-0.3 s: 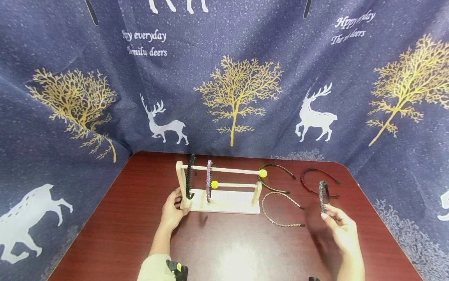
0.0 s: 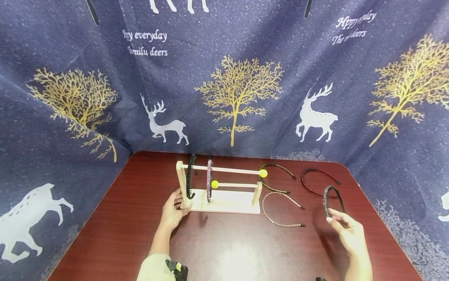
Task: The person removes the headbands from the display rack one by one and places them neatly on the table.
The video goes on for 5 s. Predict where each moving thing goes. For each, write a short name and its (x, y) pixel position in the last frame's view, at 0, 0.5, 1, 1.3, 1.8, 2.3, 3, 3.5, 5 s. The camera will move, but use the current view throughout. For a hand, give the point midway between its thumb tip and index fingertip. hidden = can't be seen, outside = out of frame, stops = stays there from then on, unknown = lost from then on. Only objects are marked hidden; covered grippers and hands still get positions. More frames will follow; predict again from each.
dark gray rhinestone headband: (331, 201) (332, 208) (329, 212) (330, 207) (329, 207) (332, 210) stops
right hand: (328, 216) (327, 222) (322, 225) (323, 220) (324, 216) (317, 210) (288, 206) (272, 203) (211, 190)

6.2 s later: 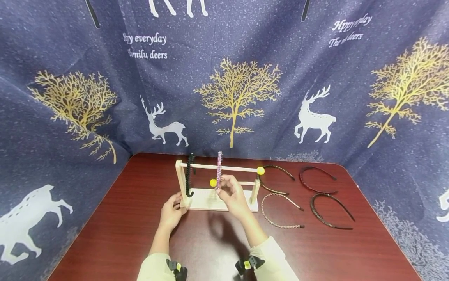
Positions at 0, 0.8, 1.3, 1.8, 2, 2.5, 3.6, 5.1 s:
pink rhinestone headband: (219, 172) (244, 167) (258, 165) (269, 168) (272, 172) (270, 189) (230, 223) (211, 231)
right hand: (217, 187) (241, 184) (254, 182) (265, 186) (268, 191) (266, 208) (229, 242) (209, 242)

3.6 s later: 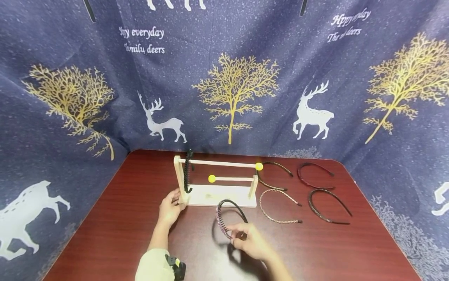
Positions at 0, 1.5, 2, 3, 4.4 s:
pink rhinestone headband: (228, 219) (210, 227) stops
black toothed headband: (187, 171) (187, 171) (187, 171) (187, 171) (223, 164)
right hand: (228, 238) (208, 238) (202, 205) (189, 186) (220, 181)

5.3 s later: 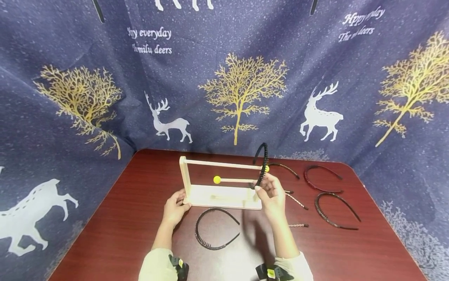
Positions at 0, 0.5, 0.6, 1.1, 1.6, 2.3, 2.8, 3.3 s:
black toothed headband: (262, 165) (265, 166) (267, 168) (279, 173) (280, 192) (267, 214) (259, 227) (261, 233)
right hand: (258, 182) (262, 181) (263, 181) (274, 186) (277, 206) (263, 231) (250, 246) (251, 250)

